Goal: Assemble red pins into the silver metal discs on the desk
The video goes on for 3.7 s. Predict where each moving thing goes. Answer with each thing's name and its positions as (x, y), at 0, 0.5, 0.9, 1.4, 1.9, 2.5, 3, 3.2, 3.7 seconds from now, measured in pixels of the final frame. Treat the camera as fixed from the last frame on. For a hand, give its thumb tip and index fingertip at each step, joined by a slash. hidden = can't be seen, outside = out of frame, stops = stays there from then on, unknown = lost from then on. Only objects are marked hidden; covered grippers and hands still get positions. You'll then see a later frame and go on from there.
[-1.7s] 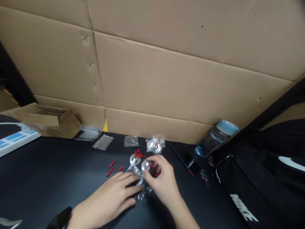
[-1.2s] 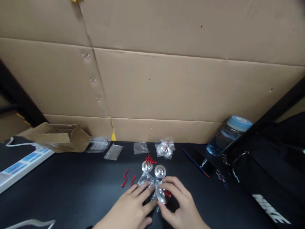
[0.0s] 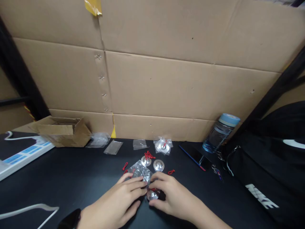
silver metal disc: (153, 195) (152, 190) (150, 189) (147, 190) (146, 186) (145, 178) (146, 180) (147, 181) (144, 187)
small clear plastic bag: (141, 173) (143, 175) (142, 175) (144, 176) (142, 179) (144, 178) (146, 176) (147, 179) (144, 185)
left hand: (137, 200)/(151, 194) (136, 198)/(154, 199) (137, 200)/(152, 205) (141, 203)/(151, 203) (142, 204)/(149, 211) (138, 182)/(139, 187) (135, 179)/(136, 173) (137, 185)/(142, 186) (136, 192)/(142, 182)
right hand: (151, 207)/(149, 196) (157, 195)/(150, 190) (150, 203)/(153, 185) (150, 199)/(151, 193) (154, 186)/(151, 183) (156, 183)/(153, 186) (158, 175)/(158, 173) (158, 183)/(149, 183) (154, 188)/(146, 183)

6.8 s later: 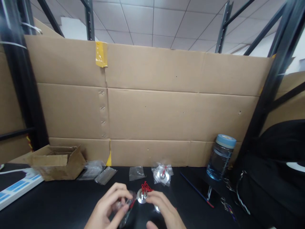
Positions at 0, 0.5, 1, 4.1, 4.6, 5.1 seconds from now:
silver metal disc: (125, 204) (167, 183) (172, 173) hidden (172, 176) (172, 176)
small clear plastic bag: (125, 205) (164, 183) (172, 173) hidden (173, 176) (173, 176)
small clear plastic bag: (106, 176) (106, 176) (105, 175) hidden hidden (101, 209)
left hand: (127, 203)/(130, 202) (119, 199)/(123, 183) (109, 198)/(110, 183) unknown
right hand: (148, 227)/(145, 201) (160, 192)/(163, 183) (169, 167)/(170, 163) unknown

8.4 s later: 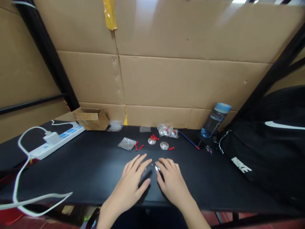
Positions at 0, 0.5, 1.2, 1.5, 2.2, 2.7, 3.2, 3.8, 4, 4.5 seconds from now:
silver metal disc: (158, 168) (159, 161) (152, 155) stops
red looped pin: (141, 147) hidden hidden hidden hidden hidden hidden hidden (145, 145) (149, 139)
left hand: (146, 176)/(151, 160) (148, 137)/(149, 132) (147, 139)/(151, 135) (145, 139)/(148, 138) (141, 137)/(144, 138) (145, 139)/(147, 138) (144, 148)/(149, 148) (140, 145)/(146, 146) (141, 145)/(149, 145) (145, 140)/(150, 142)
right hand: (160, 172)/(155, 165) (160, 168)/(155, 160) (155, 149)/(153, 144) (160, 147)/(157, 144) (166, 142)/(166, 135) (173, 142)/(173, 136) (172, 141)/(172, 136) (164, 150)/(160, 145) (164, 149)/(160, 145) (160, 146)/(156, 139)

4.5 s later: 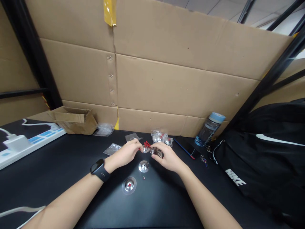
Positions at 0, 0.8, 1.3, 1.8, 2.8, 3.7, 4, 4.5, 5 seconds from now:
silver metal disc: (155, 151) (151, 152) (150, 151) (148, 153) (156, 152) (153, 151) (152, 150) (150, 153) (151, 158)
red looped pin: (142, 148) (147, 148) (146, 149) (145, 150) hidden (150, 148) (150, 150) (149, 153) (150, 157)
left hand: (138, 148)/(143, 152) (148, 149)/(148, 150) (146, 152)/(147, 152) (144, 151)/(145, 154) (149, 154)/(154, 150) (149, 152)/(151, 151) (148, 151)/(151, 150) (150, 154)/(153, 156) (152, 158)/(154, 160)
right hand: (154, 156)/(150, 149) (147, 159)/(148, 145) (146, 158)/(150, 147) (145, 160)/(149, 147) (154, 154)/(151, 152) (154, 153)/(154, 155) (150, 156)/(151, 148) (147, 161)/(146, 147) (145, 166)/(142, 157)

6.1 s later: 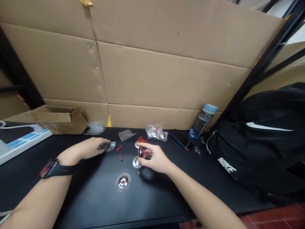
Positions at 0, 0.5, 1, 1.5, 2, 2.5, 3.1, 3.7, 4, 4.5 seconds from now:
silver metal disc: (142, 152) (145, 149) (149, 143) (152, 154) (152, 154) (153, 151) (150, 157) (151, 149) stops
silver metal disc: (137, 162) (137, 162) (137, 162) (137, 162) (137, 162) (137, 162) (137, 162) (144, 164) (146, 167) (140, 147)
small clear plastic bag: (108, 146) (108, 137) (135, 141) (140, 152) (135, 146) stops
red looped pin: (146, 153) (148, 150) (149, 143) (155, 153) (155, 153) (156, 151) hidden hidden hidden hidden
red looped pin: (121, 157) (121, 157) hidden hidden hidden hidden hidden (125, 161) (128, 152) (135, 142)
left hand: (104, 150)/(112, 144) (101, 137)/(104, 137) (130, 144)/(134, 141) (137, 156)/(143, 158) (132, 155)/(139, 157) (138, 167)/(144, 164) (122, 160)/(122, 159) (121, 160)/(124, 162) (127, 152)/(127, 154) (135, 142)/(135, 142)
right hand: (139, 161)/(136, 145) (142, 156)/(139, 141) (146, 150)/(143, 135) (153, 162)/(151, 156) (155, 161)/(150, 156) (155, 158)/(149, 153) (149, 171)/(143, 161) (147, 173)/(140, 164) (151, 174)/(140, 168) (143, 155)/(141, 143)

